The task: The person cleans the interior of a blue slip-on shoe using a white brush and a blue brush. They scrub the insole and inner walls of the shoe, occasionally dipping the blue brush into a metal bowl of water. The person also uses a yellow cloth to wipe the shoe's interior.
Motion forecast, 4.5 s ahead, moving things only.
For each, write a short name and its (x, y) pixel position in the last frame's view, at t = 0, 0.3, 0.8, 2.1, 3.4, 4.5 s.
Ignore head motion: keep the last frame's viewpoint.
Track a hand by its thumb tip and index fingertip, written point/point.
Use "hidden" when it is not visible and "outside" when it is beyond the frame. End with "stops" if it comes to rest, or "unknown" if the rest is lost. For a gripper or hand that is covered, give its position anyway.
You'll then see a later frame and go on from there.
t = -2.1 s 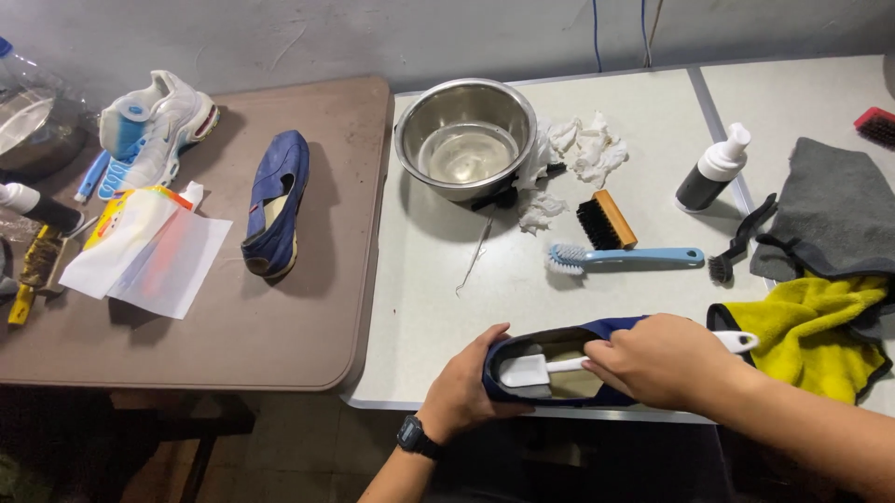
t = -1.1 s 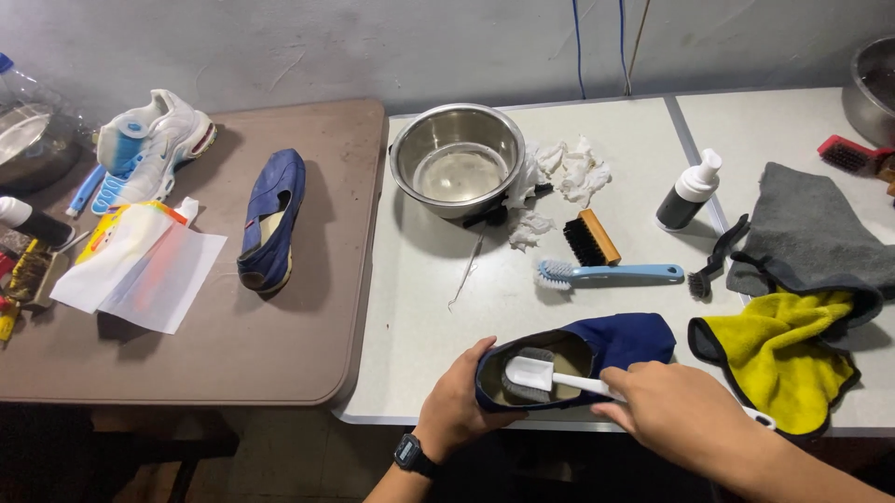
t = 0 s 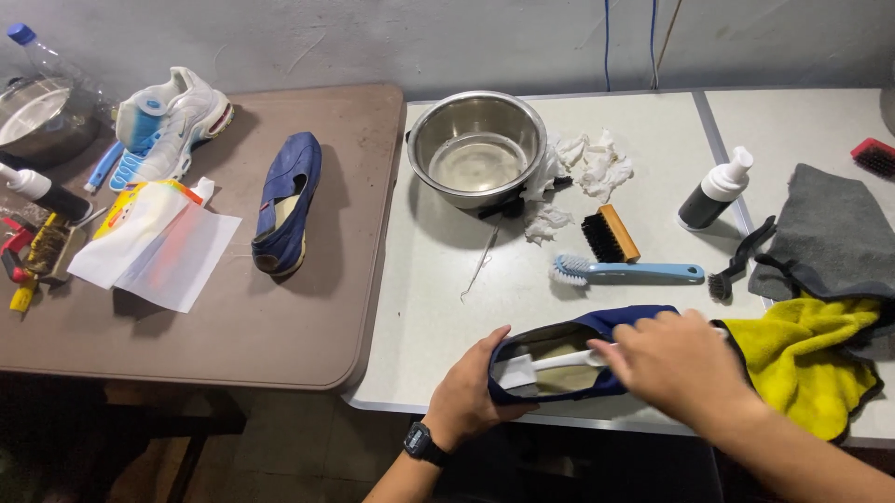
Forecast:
white long-handled brush: (608, 355) (635, 332) (633, 334) (649, 332) (613, 363) (711, 360)
left hand: (532, 406)/(504, 328) (533, 409)/(503, 329) (534, 408)/(504, 326) (533, 406)/(500, 324) (528, 405)/(497, 322) (509, 397)/(490, 354)
right hand: (597, 344)/(646, 360) (633, 324)/(683, 337) (626, 333)/(693, 338) (651, 313)/(704, 339) (658, 382)/(601, 351) (737, 381)/(696, 363)

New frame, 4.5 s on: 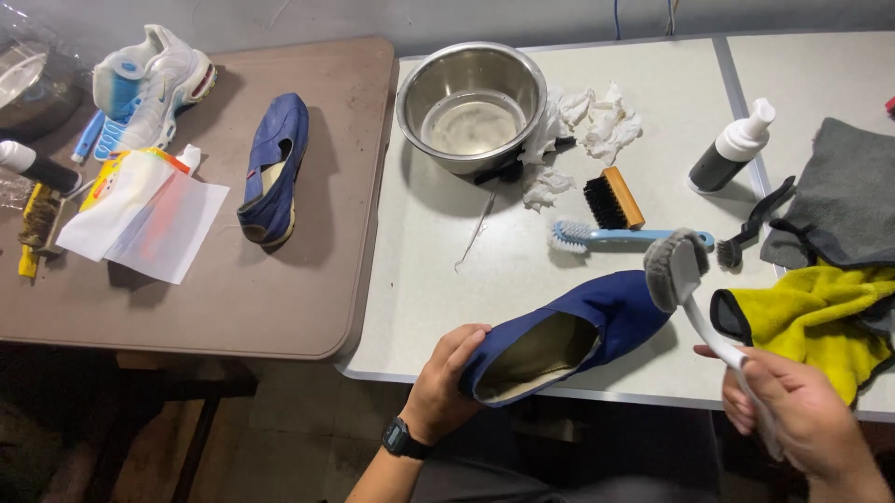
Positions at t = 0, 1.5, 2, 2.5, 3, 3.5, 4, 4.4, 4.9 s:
navy blue slip-on shoe: (566, 340) (554, 392) (554, 387) (548, 359) (554, 358) (559, 355) stops
white long-handled brush: (716, 340) (632, 371) (637, 343) (673, 288) (702, 358) (676, 375) (687, 350) (604, 338) (688, 346)
left hand: (502, 376)/(482, 334) (554, 397)/(571, 406) (564, 417)/(553, 359) (584, 388)/(525, 359) (513, 412)/(495, 311) (523, 405)/(514, 317) (545, 385)/(544, 320) (510, 398)/(492, 299) (510, 398)/(495, 310)
right hand: (741, 363)/(700, 342) (616, 401)/(628, 407) (622, 385)/(622, 370) (658, 312)/(652, 326) (708, 397)/(698, 385) (700, 398)/(724, 393) (695, 361)/(719, 354) (579, 335)/(613, 344) (666, 332)/(721, 359)

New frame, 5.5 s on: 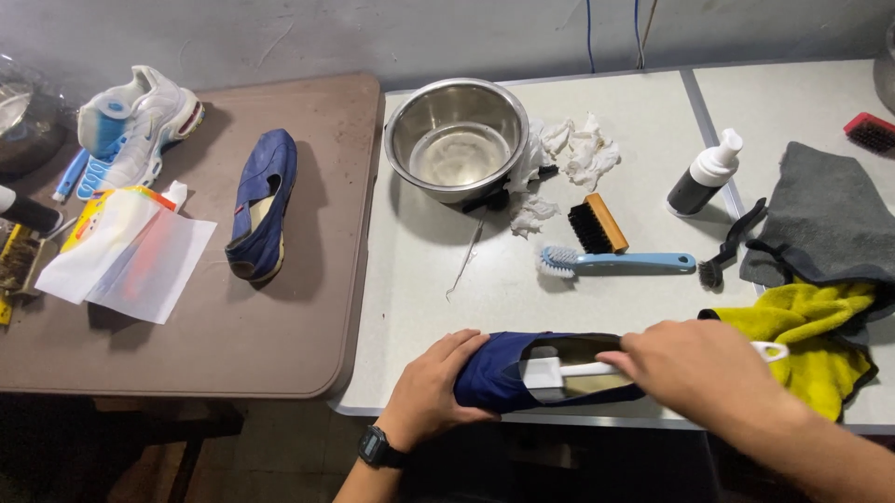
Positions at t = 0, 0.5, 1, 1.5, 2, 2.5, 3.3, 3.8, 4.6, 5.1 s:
navy blue slip-on shoe: (545, 370) (545, 371) (551, 373) (554, 371) (559, 366) (548, 372) (543, 372) (565, 372) (570, 369) (567, 363)
white long-handled brush: (636, 363) (556, 372) (551, 374) (648, 366) (630, 355) (547, 367) (552, 368) (655, 369) (616, 360) (592, 354)
left hand: (500, 420)/(487, 334) (501, 424)/(491, 335) (508, 421)/(500, 340) (503, 420)/(494, 335) (499, 418)/(494, 331) (514, 406)/(510, 344) (519, 416)/(514, 337) (512, 423)/(515, 330) stops
right hand: (602, 362)/(648, 363) (530, 374)/(574, 382) (528, 367)/(561, 375) (616, 349)/(664, 374) (593, 339)/(656, 375) (528, 351)/(569, 372) (539, 356)/(575, 373) (620, 343)/(664, 382) (584, 343)/(623, 367) (568, 350)/(617, 357)

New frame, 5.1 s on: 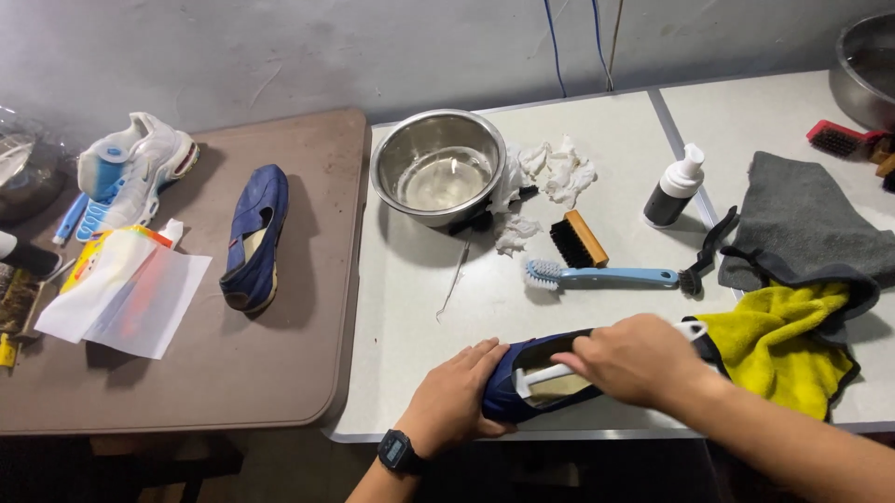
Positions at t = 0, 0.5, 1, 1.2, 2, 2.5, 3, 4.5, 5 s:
navy blue slip-on shoe: (557, 374) (543, 373) (557, 370) (551, 360) (575, 405) (561, 381) (566, 376) stops
white long-handled brush: (580, 363) (547, 372) (664, 335) (624, 356) (608, 356) (575, 385) (584, 381) (645, 374) (590, 374)
left hand: (509, 434)/(505, 344) (514, 428)/(510, 341) (518, 430)/(505, 345) (525, 423)/(498, 345) (514, 401)/(512, 312) (515, 416)/(477, 338) (521, 417)/(473, 345) (522, 416)/(482, 348) (521, 418)/(484, 348)
right hand: (557, 361)/(604, 365) (519, 375)/(558, 374) (632, 329)/(695, 345) (577, 353)/(626, 365) (574, 366)/(615, 363) (542, 385)/(586, 393) (546, 383)/(593, 389) (612, 381)/(665, 384) (554, 381)/(605, 382)

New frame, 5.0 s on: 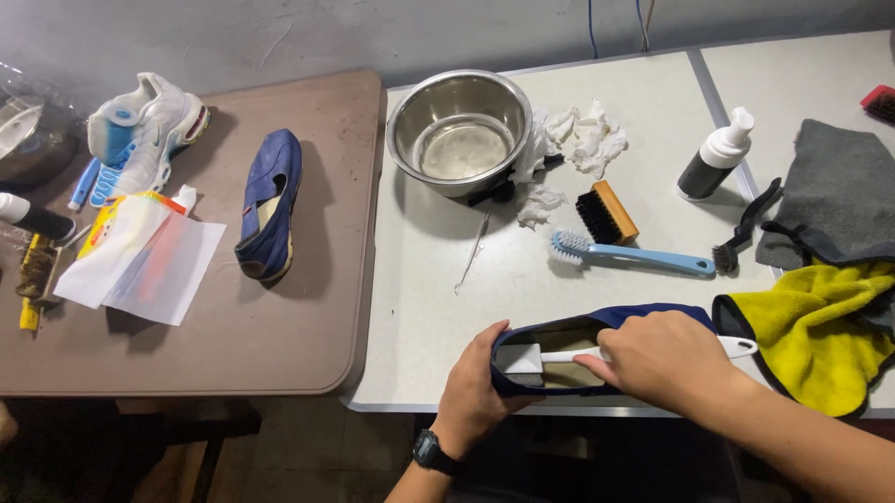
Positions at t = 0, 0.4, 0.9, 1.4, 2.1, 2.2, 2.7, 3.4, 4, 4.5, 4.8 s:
white long-handled brush: (615, 354) (690, 356) (624, 351) (605, 349) (610, 354) (612, 359) (624, 349) (628, 357) (615, 259) (593, 275) (588, 271)
right hand: (578, 359)/(631, 362) (649, 359)/(709, 372) (591, 364)/(641, 356) (571, 356)/(619, 354) (573, 363)/(623, 362) (578, 363)/(633, 378) (583, 359)/(636, 360) (600, 360)/(648, 368) (618, 281)/(630, 282) (595, 279)/(602, 271) (627, 263)/(634, 246)

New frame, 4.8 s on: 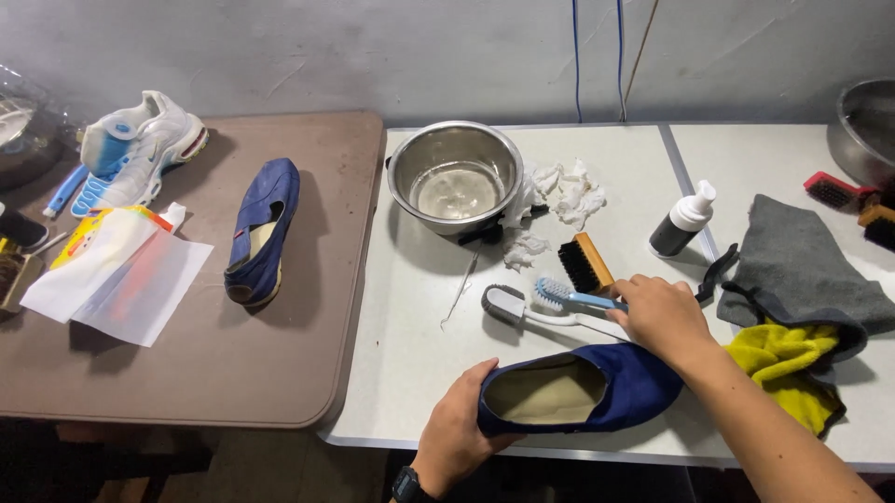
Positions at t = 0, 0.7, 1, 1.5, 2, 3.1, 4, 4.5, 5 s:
light blue scrub brush: (601, 300) (473, 158) (459, 168) (468, 157) (533, 207) (659, 396) (642, 406) (647, 408) (634, 391)
right hand: (607, 311)/(613, 295) (493, 162)/(503, 173) (489, 175)/(496, 189) (499, 164)/(512, 182) (552, 218)/(550, 208) (644, 398)/(648, 406) (616, 392)/(605, 393) (608, 398)/(616, 398) (622, 393)/(605, 397)

